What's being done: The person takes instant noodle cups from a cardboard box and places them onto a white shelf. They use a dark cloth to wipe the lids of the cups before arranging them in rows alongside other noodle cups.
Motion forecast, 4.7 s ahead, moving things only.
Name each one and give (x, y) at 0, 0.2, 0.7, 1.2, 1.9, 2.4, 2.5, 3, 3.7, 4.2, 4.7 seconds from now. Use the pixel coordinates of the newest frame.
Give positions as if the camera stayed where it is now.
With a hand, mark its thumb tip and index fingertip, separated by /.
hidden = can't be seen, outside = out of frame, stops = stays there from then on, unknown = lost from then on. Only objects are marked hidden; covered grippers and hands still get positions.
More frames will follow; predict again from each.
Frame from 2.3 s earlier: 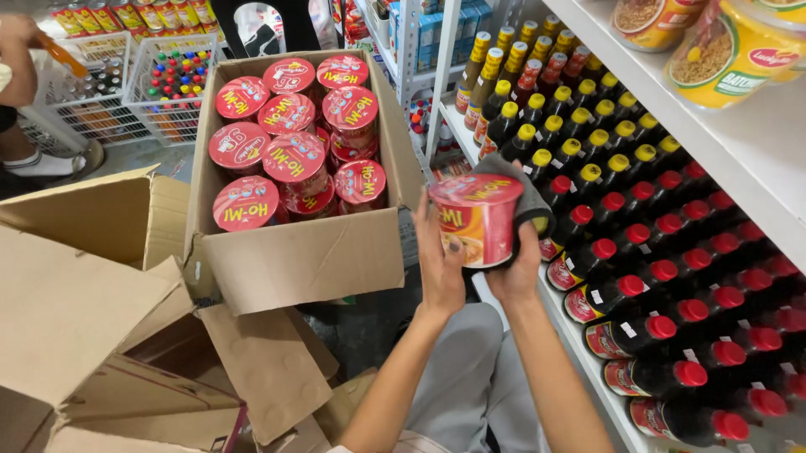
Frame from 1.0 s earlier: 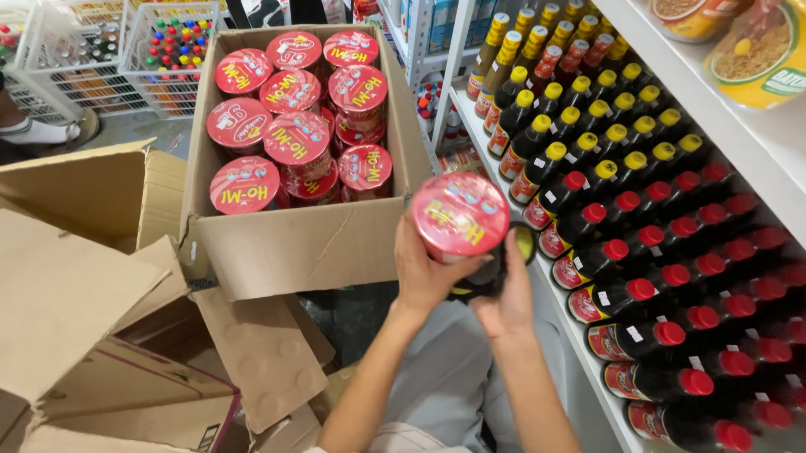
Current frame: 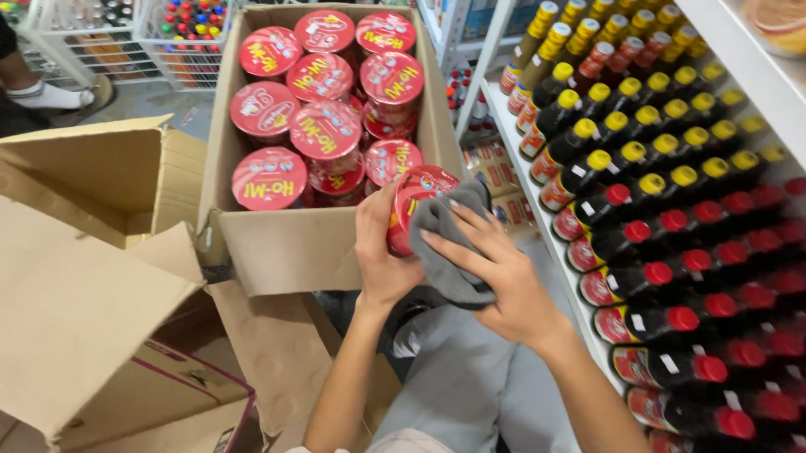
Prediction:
red Ho-Mi noodle cup: (417, 209) (397, 190) (353, 128) (360, 129) (520, 191) outside outside outside outside outside outside
dark gray cloth with yellow lining: (453, 245) (468, 237) (418, 155) (423, 164) stops
left hand: (435, 234)/(394, 183) (420, 214)/(372, 165) (382, 141)/(321, 112) (386, 147)/(318, 114) (479, 169)/(490, 148) outside outside outside outside outside outside
right hand: (451, 284)/(427, 236) (470, 265)/(449, 220) (408, 185)/(409, 121) (406, 174)/(414, 104) (575, 249)/(594, 157) outside outside outside outside outside outside

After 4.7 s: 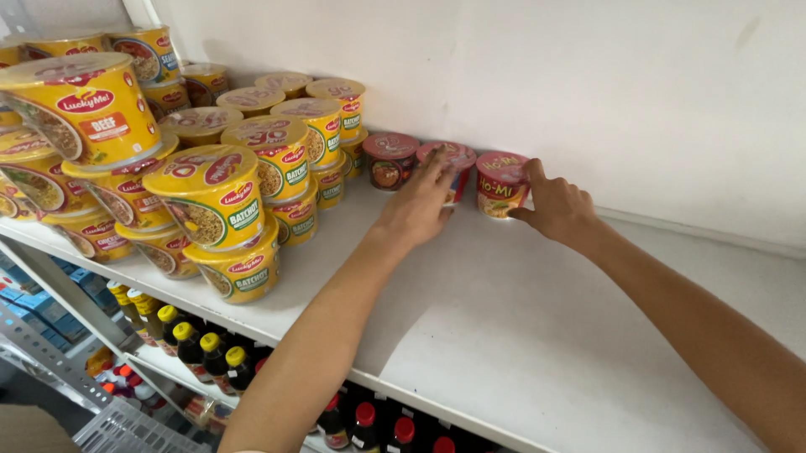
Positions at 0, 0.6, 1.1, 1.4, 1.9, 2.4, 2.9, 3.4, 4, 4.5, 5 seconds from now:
left hand: (447, 212)/(451, 162) (423, 275)/(418, 241) outside/(192, 447) outside outside outside outside outside outside outside outside
right hand: (510, 213)/(531, 175) (444, 320)/(453, 248) (265, 443)/(270, 357) outside outside outside outside outside outside outside outside

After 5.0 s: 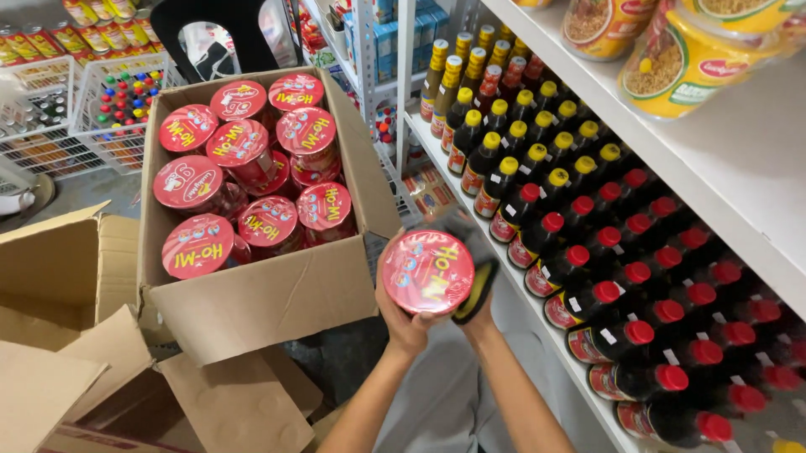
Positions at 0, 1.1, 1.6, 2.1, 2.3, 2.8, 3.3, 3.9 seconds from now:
red Ho-Mi noodle cup: (428, 273) (382, 256) (361, 203) (256, 180) (257, 180) (281, 182) (489, 170) outside
dark gray cloth with yellow lining: (474, 267) (403, 249) (396, 233) (332, 194) (342, 194) (349, 206) stops
left hand: (428, 316)/(396, 239) (401, 263)/(370, 225) (372, 225)/(302, 165) (276, 186)/(234, 171) (263, 188)/(229, 172) (282, 186)/(240, 168) (462, 166)/(456, 130) outside
right hand: (480, 272)/(460, 229) (385, 256)/(379, 218) (396, 255)/(379, 228) (330, 195)/(334, 153) (318, 217)/(328, 183) (323, 207)/(338, 130) (517, 214)/(547, 128) outside

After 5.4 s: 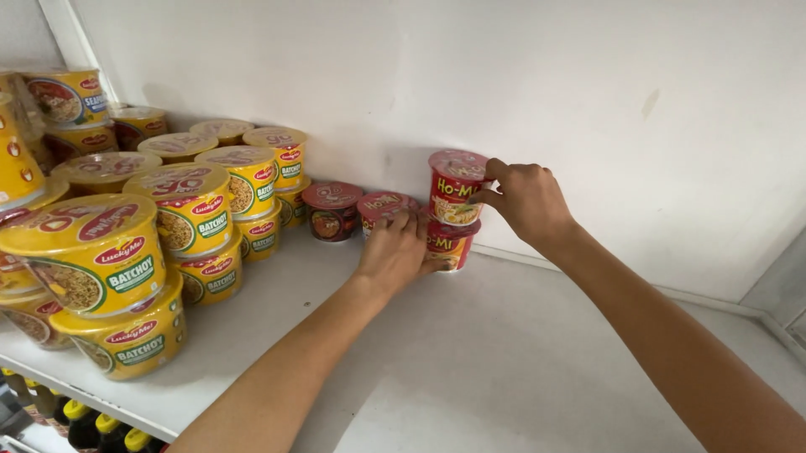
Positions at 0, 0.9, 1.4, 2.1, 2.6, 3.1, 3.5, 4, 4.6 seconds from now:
red Ho-Mi noodle cup: (458, 189) (456, 195) (459, 195) (468, 208) (468, 208) hidden hidden hidden hidden
left hand: (445, 265)/(413, 217) (446, 264)/(416, 218) (438, 266)/(421, 223) (413, 266)/(402, 230) (332, 347)/(315, 312) outside outside outside outside
right hand: (475, 195)/(488, 179) (475, 204)/(486, 185) (478, 198)/(475, 174) (464, 291)/(474, 216) (378, 373)/(401, 290) outside outside outside outside

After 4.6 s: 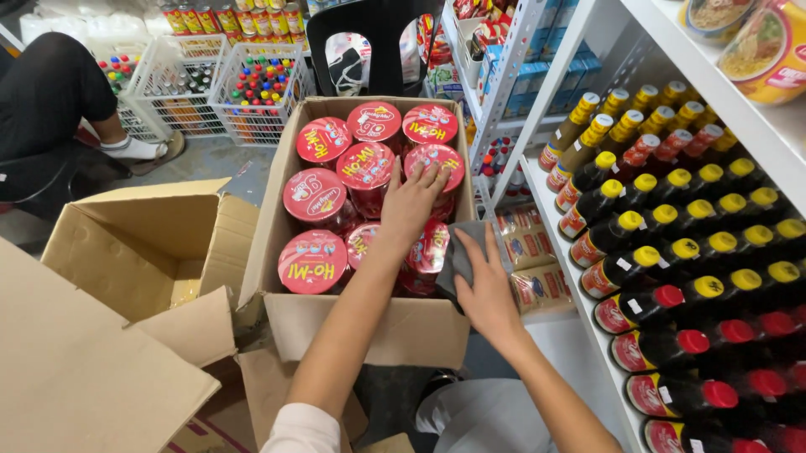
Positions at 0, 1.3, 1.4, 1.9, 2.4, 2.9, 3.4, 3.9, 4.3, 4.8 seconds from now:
red Ho-Mi noodle cup: (433, 172) (445, 198) (444, 198) (453, 190) (426, 178) (436, 170) (429, 194) (403, 161) (364, 148) (391, 171)
dark gray cloth with yellow lining: (466, 255) (480, 220) (481, 221) (479, 213) (465, 203) (464, 228) (467, 194) (419, 216) (405, 239) (393, 236)
left hand: (430, 188)/(444, 163) (425, 179)/(435, 169) (420, 177)/(431, 169) (441, 190)/(402, 124) (441, 190)/(399, 137) (459, 211)/(394, 126) (430, 216)/(432, 150) (399, 184)/(394, 129) (406, 165)/(315, 123) (399, 157)/(364, 134)
right hand: (461, 277)/(459, 229) (496, 203)/(490, 179) (494, 205)/(476, 179) (500, 204)/(488, 176) (459, 206)/(473, 170) (483, 207)/(467, 187) (463, 203)/(470, 180) (425, 231)/(421, 188) (408, 222)/(428, 182) (412, 220)/(430, 172)

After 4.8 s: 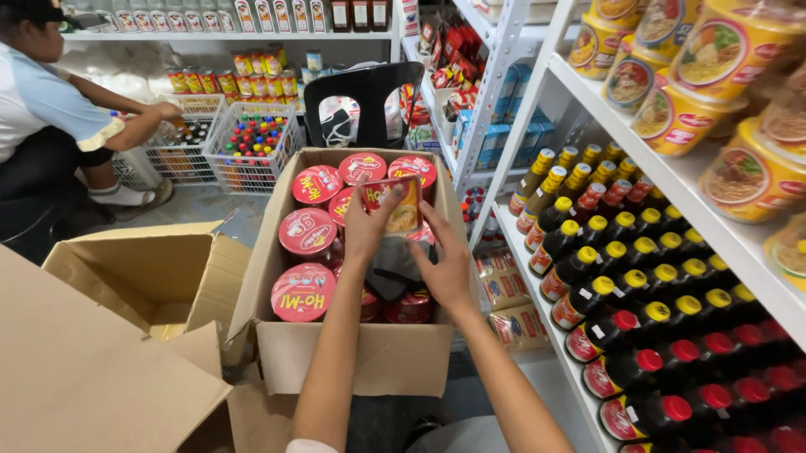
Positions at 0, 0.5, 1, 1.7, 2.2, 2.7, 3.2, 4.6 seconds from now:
red Ho-Mi noodle cup: (390, 206) (484, 246) (723, 348) outside outside outside outside outside
left hand: (398, 193)/(367, 177) (471, 228)/(460, 191) (661, 325)/(655, 238) outside outside outside outside outside
right hand: (410, 244)/(424, 204) (485, 267)/(514, 219) (716, 366)/(758, 297) unknown

